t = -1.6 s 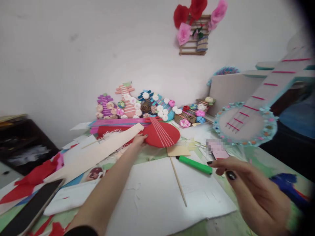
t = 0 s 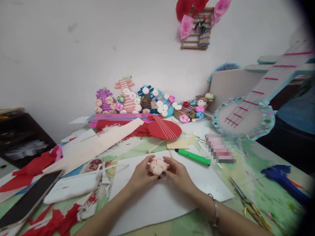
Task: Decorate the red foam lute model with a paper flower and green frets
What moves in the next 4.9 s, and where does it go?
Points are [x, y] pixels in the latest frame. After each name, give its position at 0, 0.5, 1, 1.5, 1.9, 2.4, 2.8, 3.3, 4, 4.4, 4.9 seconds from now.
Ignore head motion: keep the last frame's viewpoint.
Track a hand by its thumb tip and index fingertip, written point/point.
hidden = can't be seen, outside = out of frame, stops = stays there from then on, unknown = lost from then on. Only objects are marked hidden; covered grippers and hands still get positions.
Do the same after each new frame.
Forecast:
pale pink paper flower: [157, 167] [159, 168] [158, 169] [159, 171] [160, 173] [159, 172] [161, 170] [165, 170] [161, 170] stops
left hand: [160, 176]/[157, 158] [159, 176]/[158, 158] [162, 176]/[159, 156] [156, 174]/[160, 161] [158, 173]/[162, 165] [160, 169]/[161, 167] [161, 168]/[159, 167] [162, 170]/[161, 172] [158, 169]/[156, 171] [159, 168]/[156, 171] [159, 169]/[153, 166]
right hand: [165, 171]/[162, 159] [167, 171]/[162, 162] [164, 173]/[162, 159] [168, 170]/[163, 158] [167, 170]/[161, 160] [163, 177]/[162, 158] [160, 177]/[162, 158] [168, 174]/[166, 156] [165, 177]/[164, 155] [167, 177]/[163, 156] [170, 168]/[165, 157]

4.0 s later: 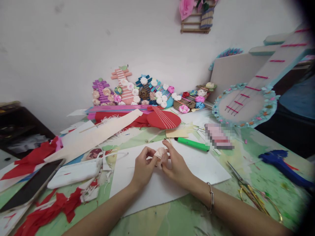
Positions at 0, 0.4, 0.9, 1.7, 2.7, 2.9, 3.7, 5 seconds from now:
pale pink paper flower: [160, 156] [161, 157] [161, 156] [163, 161] [162, 162] [161, 160] [163, 162] [162, 156]
left hand: [158, 155]/[155, 156] [158, 154]/[155, 156] [158, 154]/[152, 152] [160, 159]/[162, 155] [158, 159]/[158, 160] [158, 157]/[156, 157] [159, 161]/[165, 157] [157, 154]/[156, 154]
right hand: [164, 162]/[163, 142] [166, 163]/[162, 143] [169, 154]/[164, 144] [164, 157]/[162, 156] [165, 158]/[163, 155] [164, 157]/[162, 154] [169, 161]/[162, 155] [162, 159]/[163, 150]

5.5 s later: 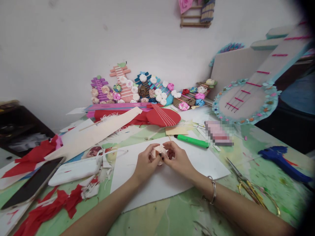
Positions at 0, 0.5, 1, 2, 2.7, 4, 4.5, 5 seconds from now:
left hand: [159, 155]/[161, 147] [159, 152]/[163, 150] [160, 154]/[163, 150] [160, 154]/[162, 153] [154, 152]/[156, 147] [159, 170]/[160, 147] [158, 165]/[161, 150] [158, 165]/[162, 151]
right hand: [164, 156]/[163, 147] [165, 152]/[162, 147] [168, 154]/[164, 149] [170, 155]/[166, 156] [168, 155]/[163, 150] [168, 160]/[160, 154] [173, 122]/[173, 122] [174, 112]/[173, 112]

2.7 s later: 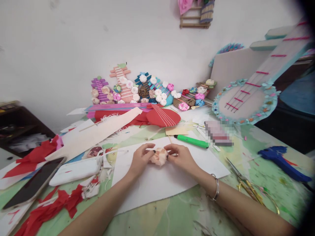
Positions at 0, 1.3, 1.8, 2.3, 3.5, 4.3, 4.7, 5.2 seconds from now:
red foam lute model: [163, 117] [163, 117] [163, 117] [161, 116] [180, 198] stops
pale pink paper flower: [159, 156] [156, 159] [156, 158] [158, 158] [156, 169] [154, 165] stops
blue hot glue gun: [280, 158] [280, 158] [280, 158] [280, 158] [286, 161] [301, 153] outside outside
left hand: [154, 152]/[156, 147] [159, 170]/[160, 147] [158, 165]/[161, 150] [158, 165]/[162, 151] [157, 182]/[159, 158] [156, 177]/[157, 155] [155, 173]/[156, 154] [159, 173]/[157, 153]
right hand: [168, 155]/[163, 150] [168, 160]/[160, 154] [173, 122]/[173, 122] [174, 112]/[173, 113] [284, 169]/[283, 166] [302, 163]/[301, 163] outside outside

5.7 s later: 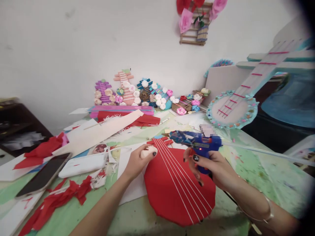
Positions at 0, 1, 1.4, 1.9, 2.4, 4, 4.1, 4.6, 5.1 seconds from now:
pale pink paper flower: [149, 153] [155, 158] [157, 157] [157, 157] [156, 152] [154, 149] [154, 151] [150, 150] [147, 145]
blue hot glue gun: [199, 144] [194, 147] [196, 149] [194, 151] [186, 163] [172, 143] [168, 143] [173, 141] [172, 147]
left hand: [154, 152]/[153, 149] [156, 168]/[156, 157] [154, 165]/[158, 158] [155, 164]/[159, 163] [153, 156]/[157, 154] [150, 150]/[153, 153] [152, 151]/[156, 155] [146, 149]/[146, 159] [144, 145]/[148, 147]
right hand: [193, 158]/[187, 158] [188, 155]/[190, 161] [189, 158]/[196, 171] [187, 161]/[196, 172] [185, 173]/[187, 175] [163, 154]/[167, 151] [160, 152]/[164, 148] [169, 152]/[169, 150] unknown

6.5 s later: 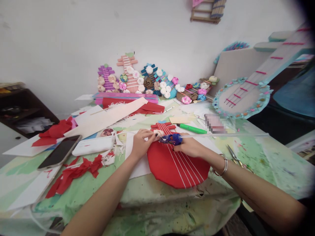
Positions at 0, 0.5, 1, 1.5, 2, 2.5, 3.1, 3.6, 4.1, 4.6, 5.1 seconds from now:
blue hot glue gun: [172, 140] [174, 139] [174, 141] [172, 143] [179, 143] [174, 144] [177, 144] [178, 144] [179, 142] [184, 143] [183, 141]
left hand: [156, 134]/[157, 136] [157, 135]/[158, 136] [157, 135]/[158, 137] [157, 136]/[158, 138] [156, 135]/[157, 140] [156, 135]/[158, 140] [156, 135]/[157, 141] [156, 135]/[157, 141] [154, 134]/[156, 141] [156, 136]/[158, 144] [156, 137]/[158, 145]
right hand: [176, 148]/[175, 147] [178, 149]/[175, 146] [178, 150]/[179, 149] [178, 152]/[178, 150] [183, 152]/[182, 151] [174, 149]/[173, 150] [178, 150]/[178, 152] [180, 149]/[180, 152] [180, 148]/[178, 148] [184, 151]/[180, 147] [183, 150]/[178, 143]

